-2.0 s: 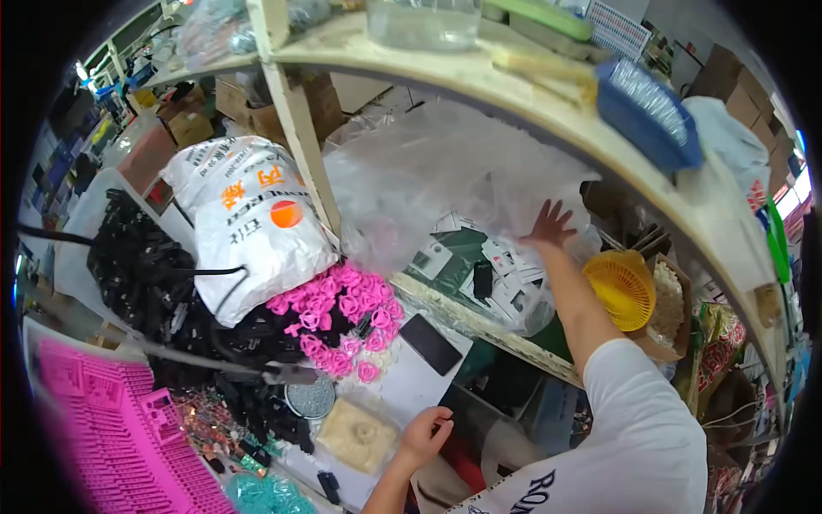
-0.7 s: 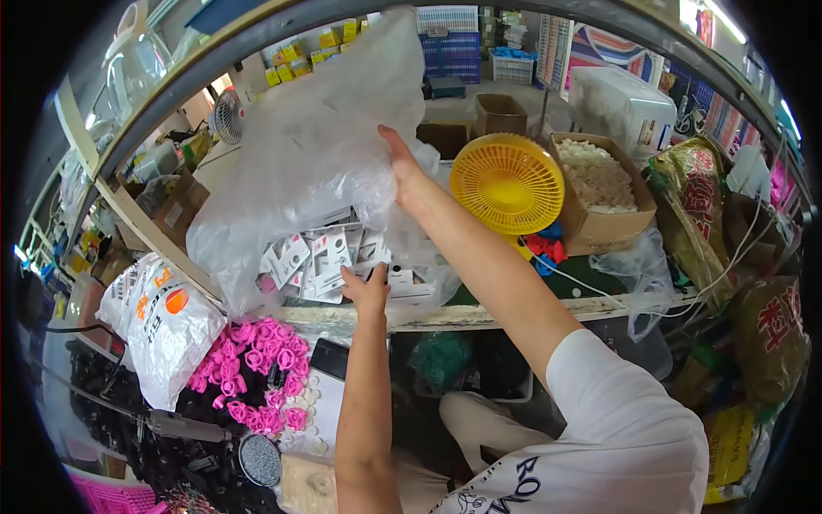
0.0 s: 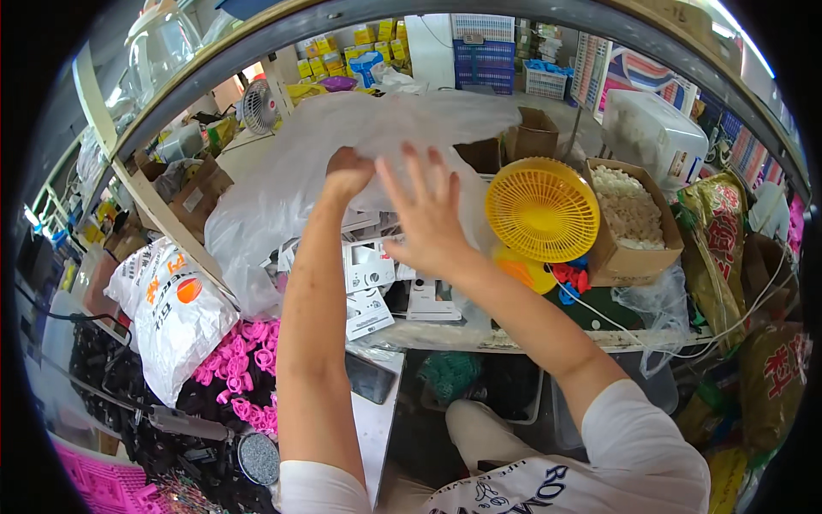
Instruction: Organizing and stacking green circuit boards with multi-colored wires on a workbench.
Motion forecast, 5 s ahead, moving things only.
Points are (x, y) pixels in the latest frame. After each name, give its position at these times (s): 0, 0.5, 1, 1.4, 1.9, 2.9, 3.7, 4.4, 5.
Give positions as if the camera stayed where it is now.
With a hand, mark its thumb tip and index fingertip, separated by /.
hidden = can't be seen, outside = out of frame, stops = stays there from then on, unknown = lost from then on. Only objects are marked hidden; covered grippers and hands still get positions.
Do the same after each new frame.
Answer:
large translucent plastic bag: (340, 180) (341, 182) (349, 186) (343, 200) (358, 200) (336, 201) (358, 216) stops
left hand: (370, 160)/(360, 161) (357, 170)/(326, 120) (336, 156)/(335, 151) (350, 146)/(339, 118) (337, 161)/(339, 161) (287, 221)/(274, 194) unknown
right hand: (397, 237)/(383, 159) (364, 155)/(360, 161) (386, 162)/(391, 121) (399, 149)/(399, 149) (388, 156)/(392, 133) (358, 168)/(359, 137) (494, 446)/(497, 447) (491, 447)/(495, 444) (398, 462)/(367, 453)

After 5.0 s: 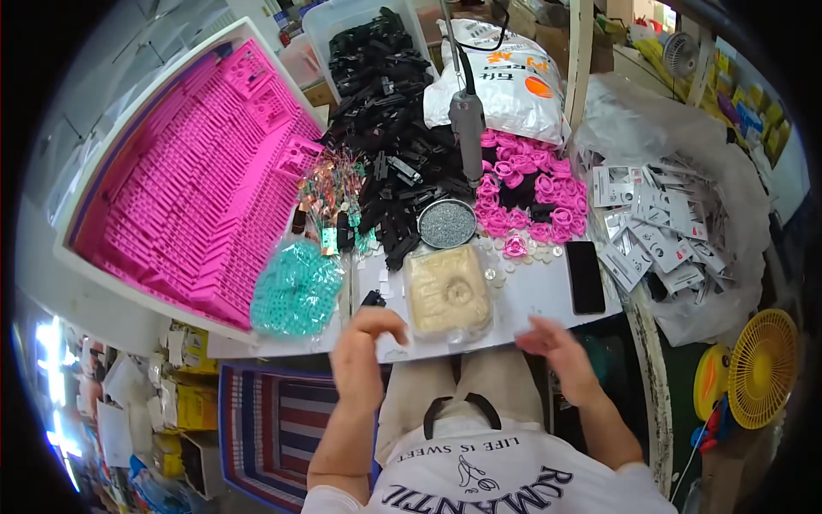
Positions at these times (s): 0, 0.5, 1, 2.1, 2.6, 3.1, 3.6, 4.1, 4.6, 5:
small black plastic part: hidden hidden hidden hidden (403, 237) (466, 277) (476, 336) (544, 206) (538, 211) (526, 219)
left hand: (361, 331)/(396, 329) (298, 343)/(319, 335) (326, 280)/(326, 278) (332, 200)/(324, 196) (407, 239)/(406, 223) (454, 275)/(461, 271) (453, 337)/(458, 330) (375, 330)/(344, 316) (384, 306)/(369, 304) (396, 299)/(386, 299)
right hand: (550, 353)/(532, 321) (596, 416)/(352, 372) (619, 312)/(480, 300) (513, 420)/(523, 408) (513, 406)/(523, 398) (528, 391)/(532, 381) (497, 342)/(480, 317) (546, 214)/(546, 199) (529, 220)/(534, 201) (510, 238)/(515, 219)

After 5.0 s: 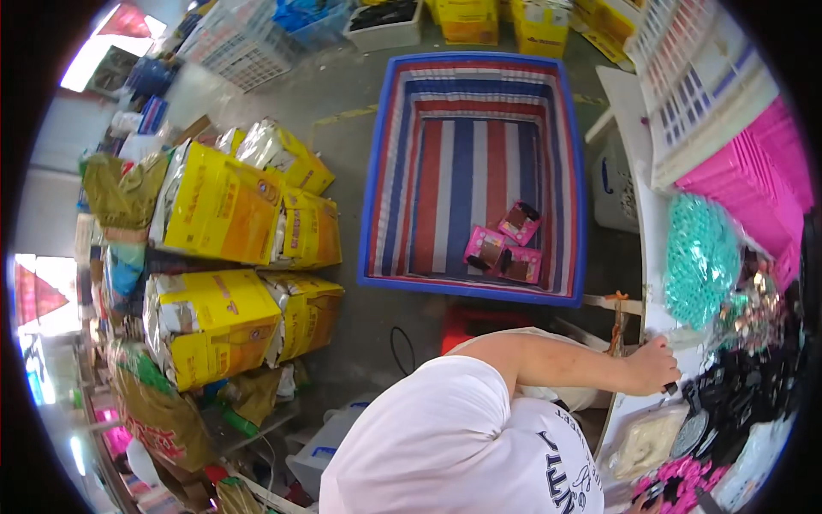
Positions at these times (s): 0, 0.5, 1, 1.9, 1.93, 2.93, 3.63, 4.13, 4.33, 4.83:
stack of green circuit boards with wires: (376, 490) (376, 490) (376, 490) (386, 443) (385, 444) (372, 467) outside outside (637, 473) (702, 375)
left hand: (662, 390)/(666, 380) (653, 363)/(678, 348) outside (542, 511)/(550, 507) (540, 511)/(549, 507) (546, 499)/(548, 498) outside (611, 507)/(643, 499) (672, 439)/(689, 427) (707, 308)/(704, 316)
right hand: (652, 488)/(660, 493) (586, 504)/(603, 505) (465, 478)/(470, 481) (372, 444)/(377, 457) (371, 443)/(376, 457) (356, 458)/(367, 484) outside outside (659, 495)/(665, 467) (754, 443)/(753, 403)

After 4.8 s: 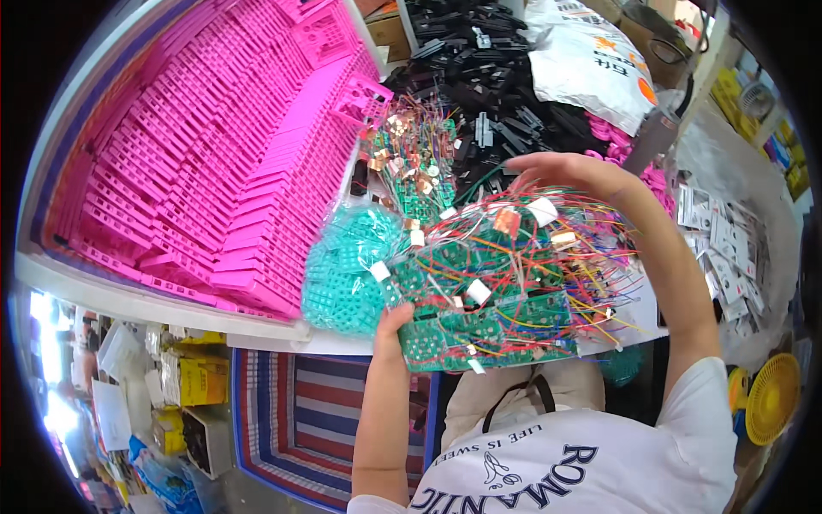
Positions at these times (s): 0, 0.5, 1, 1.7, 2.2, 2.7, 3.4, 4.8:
stack of green circuit boards with wires: (485, 283) (472, 228) (485, 239) (513, 251) (494, 263) (512, 251) (514, 262) (506, 236)
left hand: (408, 307)/(425, 279) (421, 292)/(423, 267) (461, 322)/(421, 296) (363, 350)/(389, 285) (362, 293)/(377, 278) (425, 285)/(419, 265) (464, 297)/(435, 262) (488, 272)/(447, 235)
right hand: (564, 157)/(515, 165) (512, 269)/(497, 223) (504, 246)/(490, 209) (498, 267)/(498, 224) (504, 280)/(502, 223) (514, 253)/(507, 203) (521, 255)/(500, 214) (502, 238)/(505, 182)

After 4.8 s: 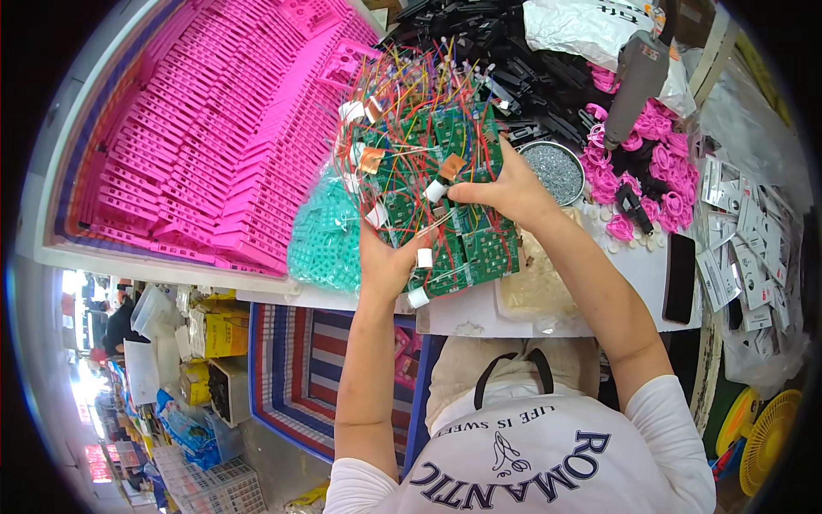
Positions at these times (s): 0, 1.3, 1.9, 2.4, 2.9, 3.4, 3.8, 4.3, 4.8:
stack of green circuit boards with wires: (430, 193) (373, 211) (388, 204) (382, 202) (395, 199) (387, 211) (404, 219) (391, 207) (401, 212)
left hand: (436, 231)/(398, 192) (359, 284)/(367, 228) (376, 270)/(377, 232) (349, 261)/(363, 221) (385, 250)/(374, 226) (364, 265)/(376, 234) (388, 263)/(385, 245) (365, 264)/(375, 239) (369, 283)/(379, 245)
right hand: (452, 195)/(464, 134) (412, 217)/(402, 185) (426, 187)/(422, 163) (414, 188)/(395, 163) (440, 175)/(430, 159) (439, 201)/(431, 186) (450, 193)/(445, 181) (454, 192)/(425, 147) (453, 237)/(449, 222)

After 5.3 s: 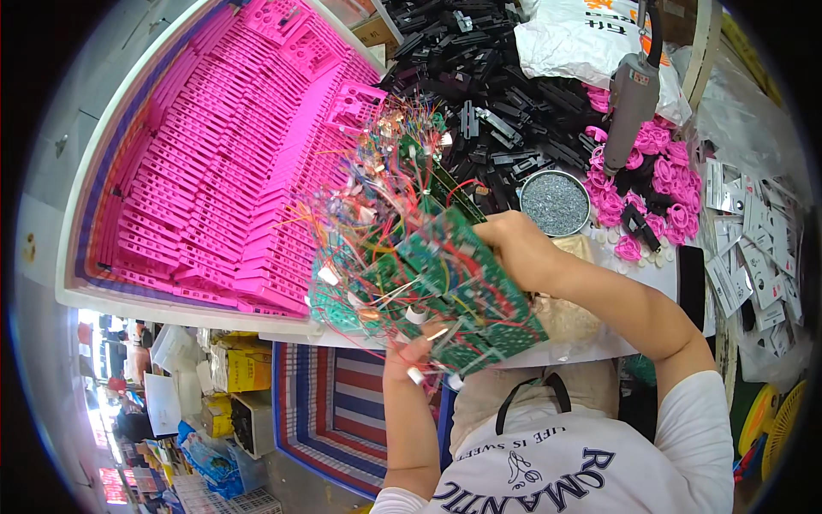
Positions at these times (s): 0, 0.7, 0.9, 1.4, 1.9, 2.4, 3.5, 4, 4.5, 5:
stack of green circuit boards with wires: (430, 270) (433, 266) (436, 257) (413, 228) (403, 185) (429, 190) (450, 217) (438, 230) (445, 232) (436, 228)
left hand: (430, 343)/(419, 301) (410, 322)/(403, 288) (437, 302)/(422, 274) (419, 278)/(399, 257) (393, 248)/(376, 223) (406, 217)/(402, 179) (425, 221)/(403, 162) (411, 254)/(397, 214) (420, 257)/(396, 224) (427, 254)/(380, 205)
right hand: (468, 266)/(471, 248) (483, 262)/(464, 250) (470, 275)/(468, 241) (448, 253)/(444, 201) (448, 235)/(446, 200) (439, 223)/(441, 225) (463, 207)/(438, 164) (468, 213)/(449, 177) (483, 216)/(460, 185) (477, 214)/(442, 179)

